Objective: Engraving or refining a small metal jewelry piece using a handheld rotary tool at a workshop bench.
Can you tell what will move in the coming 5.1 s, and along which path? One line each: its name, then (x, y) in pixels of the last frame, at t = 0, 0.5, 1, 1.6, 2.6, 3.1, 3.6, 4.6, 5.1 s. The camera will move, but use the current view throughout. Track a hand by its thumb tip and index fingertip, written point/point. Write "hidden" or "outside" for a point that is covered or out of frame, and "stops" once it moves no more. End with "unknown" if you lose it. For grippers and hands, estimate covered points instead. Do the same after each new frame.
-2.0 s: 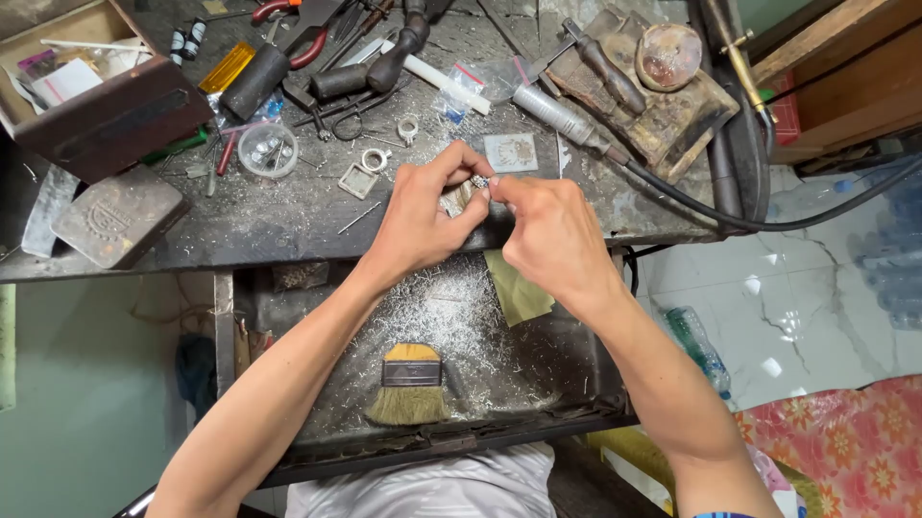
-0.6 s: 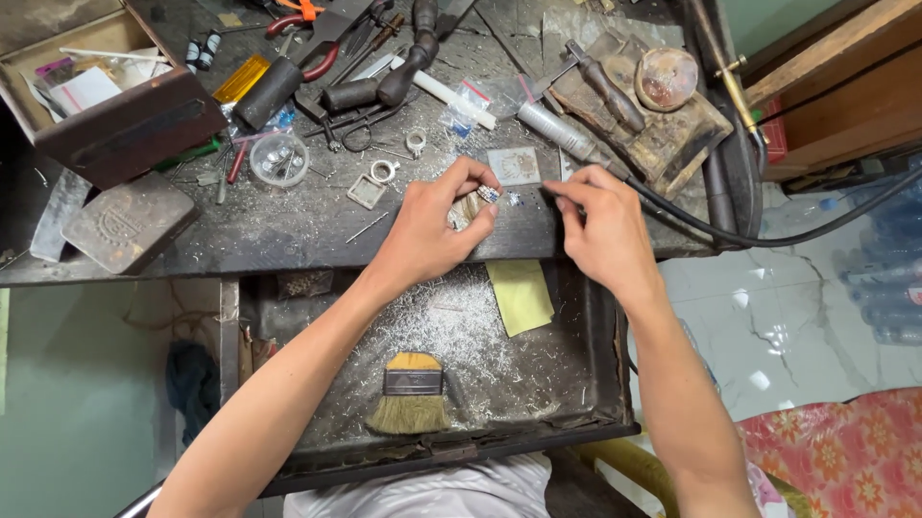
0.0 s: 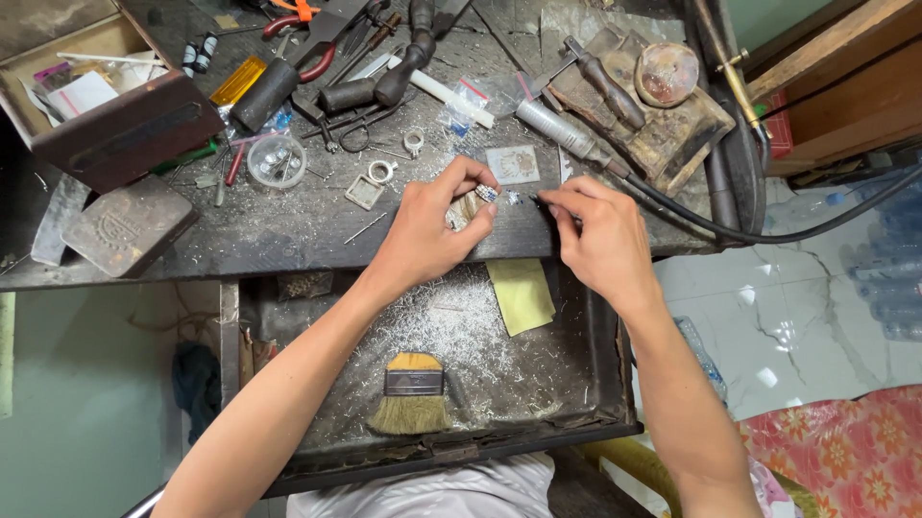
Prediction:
small dark pointed hand tool: (547, 204) (547, 213) (549, 213) (550, 214) (551, 215) (550, 213) (550, 215) (521, 223) (520, 224)
right hand: (557, 204)/(543, 197) (556, 216)/(539, 210) (557, 212)/(543, 207) (556, 214)/(547, 210) (554, 216)/(548, 212) (553, 214)/(550, 211) (555, 215)/(551, 214) (521, 212)/(497, 202) (520, 214)/(496, 203)

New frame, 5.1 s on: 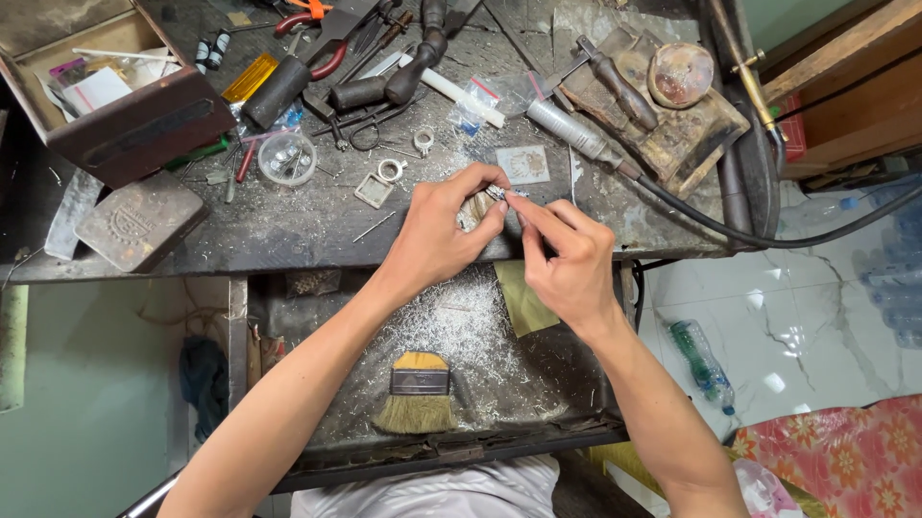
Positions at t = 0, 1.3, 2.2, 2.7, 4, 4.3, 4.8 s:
small dark pointed hand tool: (530, 224) (536, 224) (557, 227) (571, 194) (557, 182) (557, 205) (557, 204)
left hand: (502, 206)/(510, 186) (500, 207)/(507, 188) (503, 210)/(508, 183) (481, 189)/(487, 166) (494, 192)/(488, 171) stops
right hand: (530, 215)/(506, 203) (530, 217)/(502, 220) (547, 215)/(522, 206) (565, 194)/(550, 173) (569, 188)/(547, 171) (570, 215)/(551, 205) (567, 212)/(551, 204)

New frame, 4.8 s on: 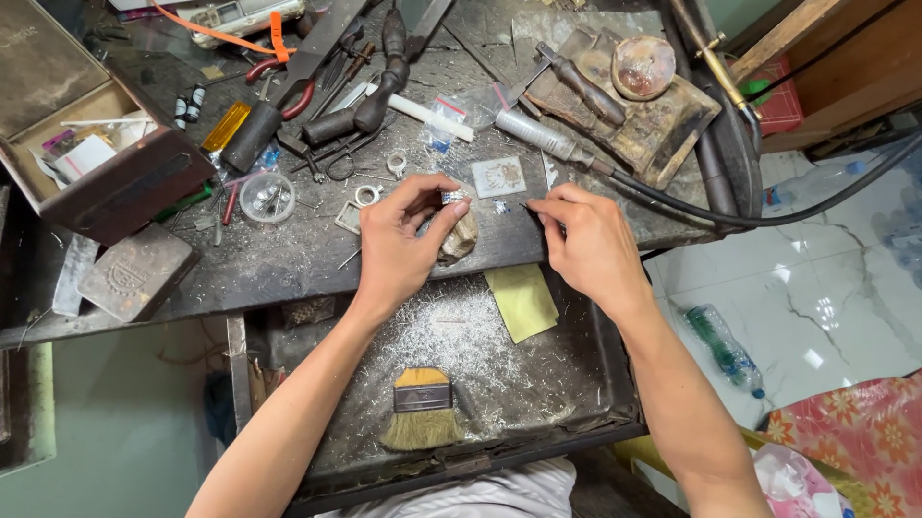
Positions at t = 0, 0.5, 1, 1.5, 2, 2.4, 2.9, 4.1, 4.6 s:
silver patterned ring: (451, 197) (452, 198) (452, 198) (452, 197) (464, 204) stops
small dark pointed hand tool: (534, 209) (534, 212) (537, 225) (535, 223) (537, 217) (522, 238) (512, 239) stops
left hand: (465, 206)/(457, 186) (464, 206)/(459, 187) (464, 206)/(459, 187) (464, 206)/(459, 186) (459, 212)/(472, 192) (458, 207)/(477, 196) (473, 221)/(475, 198) stops
right hand: (545, 216)/(529, 210) (545, 215)/(529, 209) (543, 229)/(533, 222) (540, 227)/(529, 222) (546, 218)/(531, 213) (509, 223)/(489, 216) (501, 225)/(477, 216) (503, 226)/(476, 215) (498, 230)/(475, 226)

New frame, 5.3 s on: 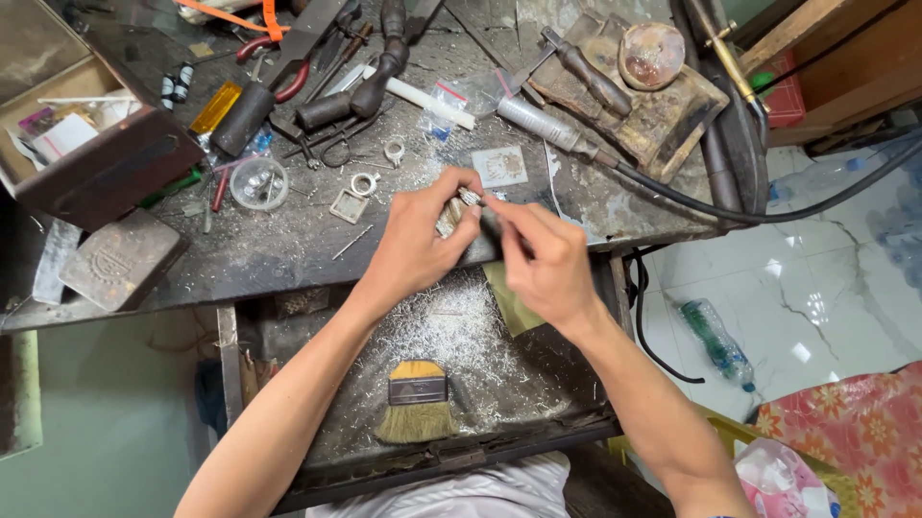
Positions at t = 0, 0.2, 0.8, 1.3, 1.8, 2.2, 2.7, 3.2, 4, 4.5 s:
small dark pointed hand tool: (517, 235) (519, 231) (523, 220) (527, 212) (526, 210) (525, 208) (523, 206) (534, 234) (514, 241) (502, 254)
right hand: (504, 220)/(482, 211) (554, 196)/(530, 180) (545, 187)/(516, 175) (537, 215)/(520, 211) (537, 213)/(521, 209) (533, 206)/(520, 204) (532, 207)/(520, 205) (521, 216)/(502, 209) (507, 223)/(479, 210) (512, 256)/(499, 253)

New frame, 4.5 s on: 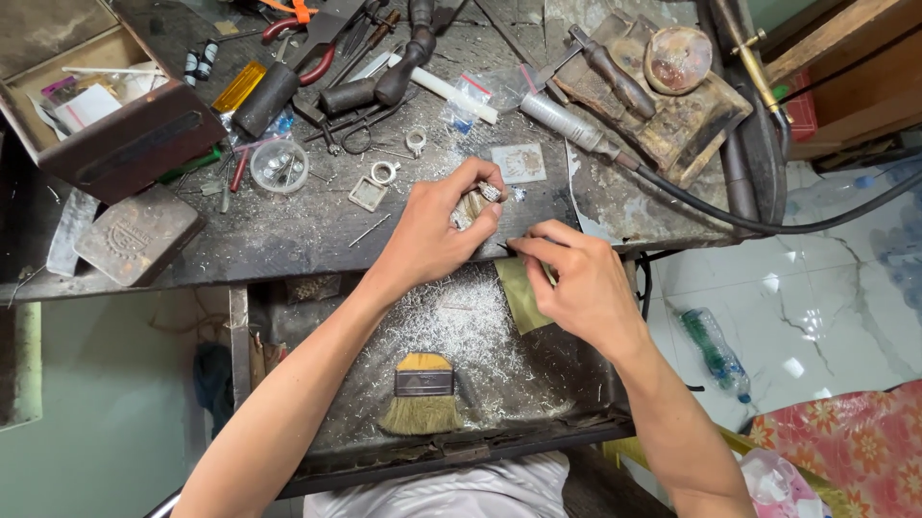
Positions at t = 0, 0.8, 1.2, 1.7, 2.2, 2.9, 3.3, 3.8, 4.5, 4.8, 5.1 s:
small dark pointed hand tool: (519, 250) (523, 252) (526, 255) (524, 253) (541, 248) (530, 224) stops
right hand: (528, 253)/(515, 249) (526, 251)/(511, 251) (532, 250)/(521, 252) (527, 249)/(518, 256) (532, 238)/(519, 243) (525, 209)/(504, 208) (526, 209)/(502, 210) (527, 207)/(503, 209) (524, 211)/(501, 219) stops

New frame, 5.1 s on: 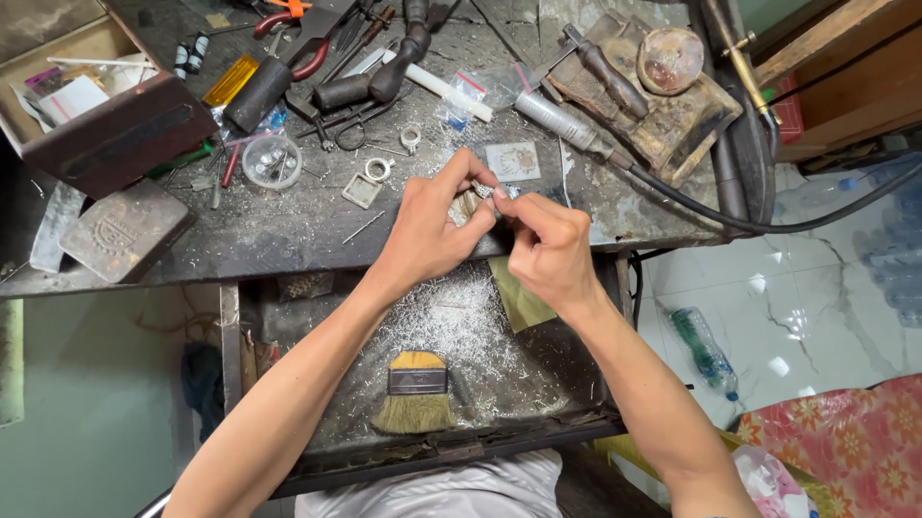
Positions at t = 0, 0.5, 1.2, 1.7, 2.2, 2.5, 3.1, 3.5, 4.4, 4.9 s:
small dark pointed hand tool: (527, 227) hidden hidden (535, 200) (537, 202) (539, 207) (538, 205) (546, 206) (528, 227) (528, 226)
right hand: (523, 209)/(490, 219) (525, 213)/(492, 216) (552, 176)/(531, 168) (545, 207)/(522, 197) (548, 205)/(527, 197) (553, 211)/(531, 204) (552, 210)/(533, 199) (552, 203)/(535, 195) (522, 212)/(497, 201) (522, 213)/(493, 201)

